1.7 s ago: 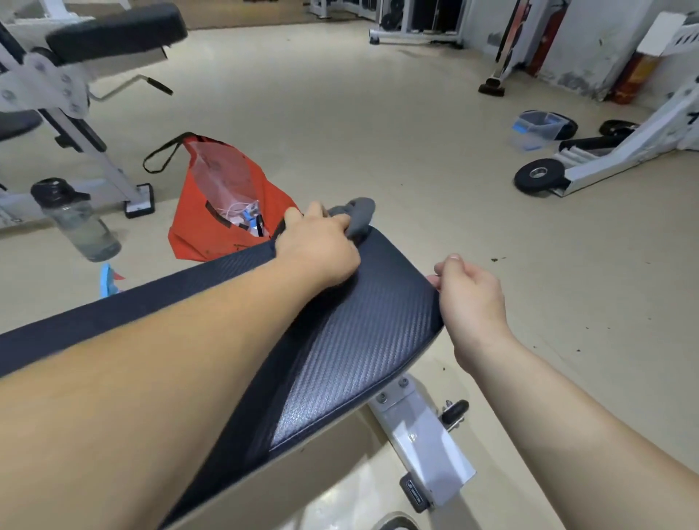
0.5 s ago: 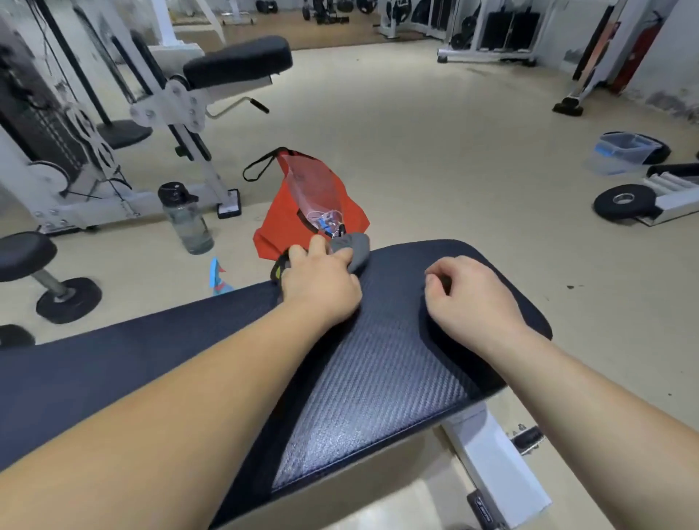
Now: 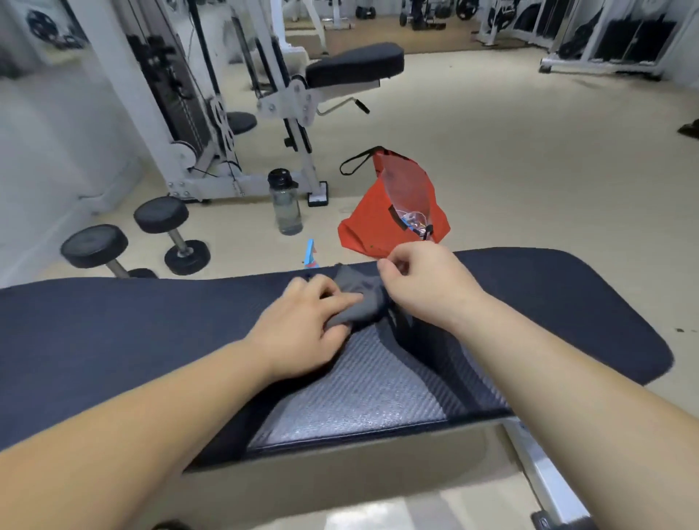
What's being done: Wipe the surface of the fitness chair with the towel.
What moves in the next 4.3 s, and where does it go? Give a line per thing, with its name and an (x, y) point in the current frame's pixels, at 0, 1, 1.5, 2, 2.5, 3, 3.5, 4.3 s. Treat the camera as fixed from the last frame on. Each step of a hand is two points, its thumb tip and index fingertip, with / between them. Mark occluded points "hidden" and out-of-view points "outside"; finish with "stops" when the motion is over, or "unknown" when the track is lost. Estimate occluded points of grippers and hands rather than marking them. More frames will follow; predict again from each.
gray and green towel: (357, 297) (345, 405) (200, 384) (187, 300) (171, 361) (51, 301) outside outside
left hand: (345, 323)/(360, 295) (347, 414)/(358, 396) (143, 360)/(140, 345) (216, 302)/(209, 274) (174, 391)/(199, 340) (61, 313)/(76, 281) outside outside
right hand: (382, 259)/(390, 281) (301, 279)/(326, 307) (247, 301)/(254, 287) (271, 280)/(273, 283) (199, 284)/(196, 286) (79, 295)/(92, 290) outside outside

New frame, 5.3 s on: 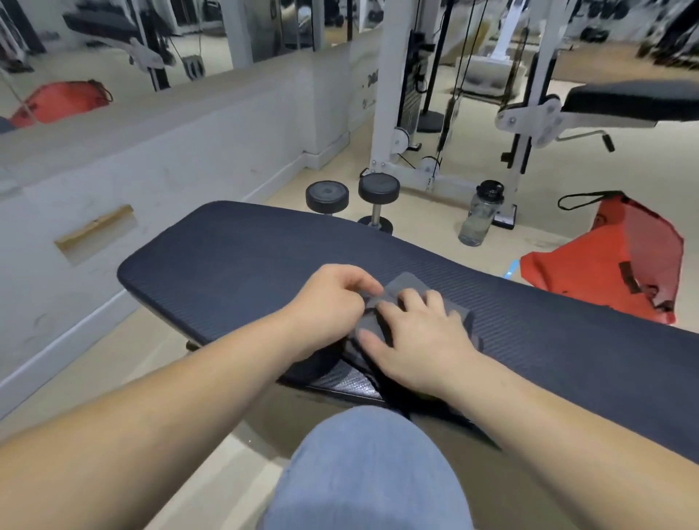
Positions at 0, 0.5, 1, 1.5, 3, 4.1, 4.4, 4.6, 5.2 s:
gray and green towel: (410, 315) (572, 315) (486, 364) (644, 343) outside outside (641, 329) (544, 302) (512, 291)
left hand: (343, 304)/(382, 291) (448, 312)/(478, 297) (437, 290)/(462, 273) (481, 319)/(512, 311) outside (566, 317)/(590, 328) (518, 291)/(537, 297) (476, 272)/(492, 275) (517, 276)/(513, 271)
right hand: (364, 329)/(382, 310) (541, 321)/(548, 294) (438, 391)/(437, 336) (601, 337)/(621, 315) outside (669, 346)/(677, 324) (608, 298)/(615, 308) (523, 270)/(527, 281) (537, 262)/(524, 249)

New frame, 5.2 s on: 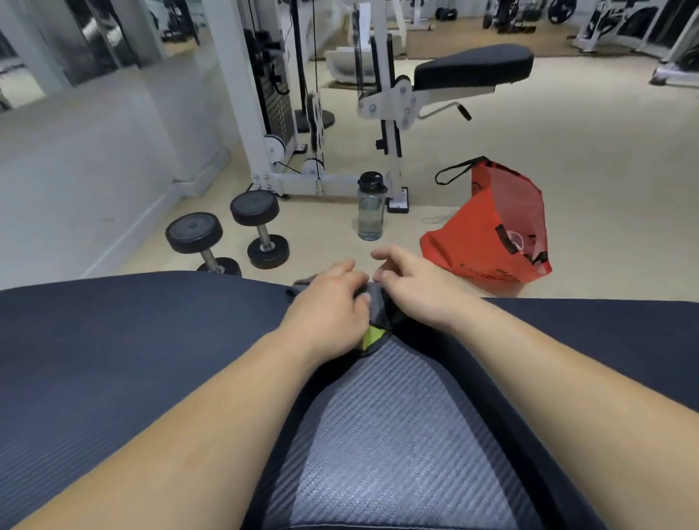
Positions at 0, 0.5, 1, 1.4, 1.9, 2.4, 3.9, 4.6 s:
gray and green towel: (369, 311) (364, 311) (228, 275) (60, 280) outside outside outside outside
left hand: (365, 296)/(367, 287) (411, 298)/(373, 296) (244, 266)/(235, 268) (74, 275)/(74, 271) outside outside outside outside
right hand: (385, 272)/(374, 257) (420, 265)/(398, 254) (272, 273)/(269, 267) (118, 295)/(134, 296) outside/(3, 363) outside/(19, 419) outside outside

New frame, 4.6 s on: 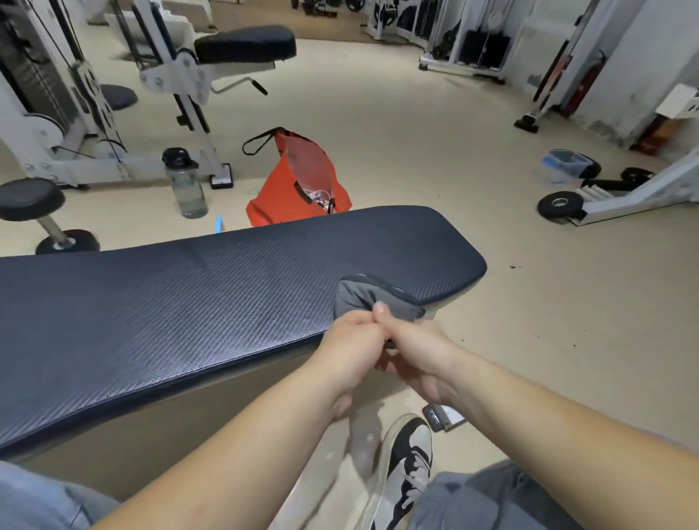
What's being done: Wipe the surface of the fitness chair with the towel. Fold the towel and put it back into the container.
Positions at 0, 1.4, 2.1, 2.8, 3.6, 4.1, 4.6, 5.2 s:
gray and green towel: (374, 301) (411, 204) (475, 258) (295, 264) (180, 233) outside hidden hidden
left hand: (384, 330)/(398, 334) (382, 240)/(393, 238) (351, 277)/(370, 277) (224, 299)/(250, 291) (149, 247)/(160, 226) outside unknown
right hand: (372, 306)/(372, 325) (422, 194)/(428, 197) (489, 251)/(501, 262) (270, 301)/(263, 275) (206, 215)/(191, 194) outside unknown

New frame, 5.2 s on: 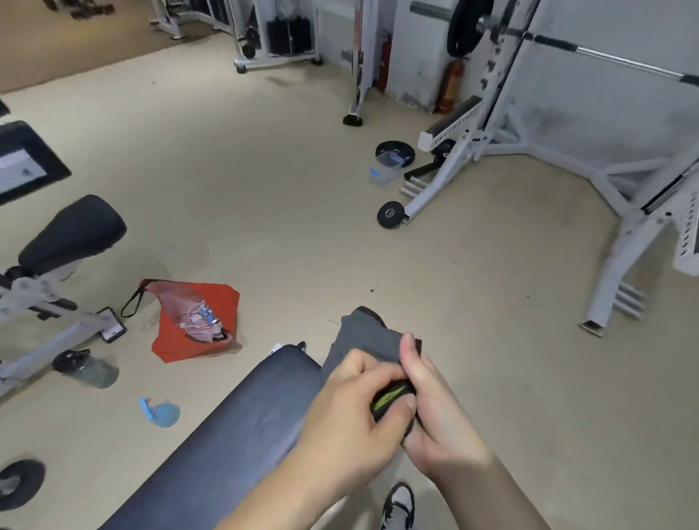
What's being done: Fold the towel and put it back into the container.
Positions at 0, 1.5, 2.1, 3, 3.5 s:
gray and green towel: (369, 355) (421, 98) (368, 62) (384, 84) (382, 144)
left hand: (409, 394)/(418, 375) (402, 93)/(403, 78) (354, 58)/(359, 68) (376, 80)/(373, 82) (377, 148)/(375, 151)
right hand: (400, 338)/(376, 342) (431, 85)/(422, 95) (372, 47)/(370, 53) (391, 84)/(393, 86) (390, 141)/(388, 140)

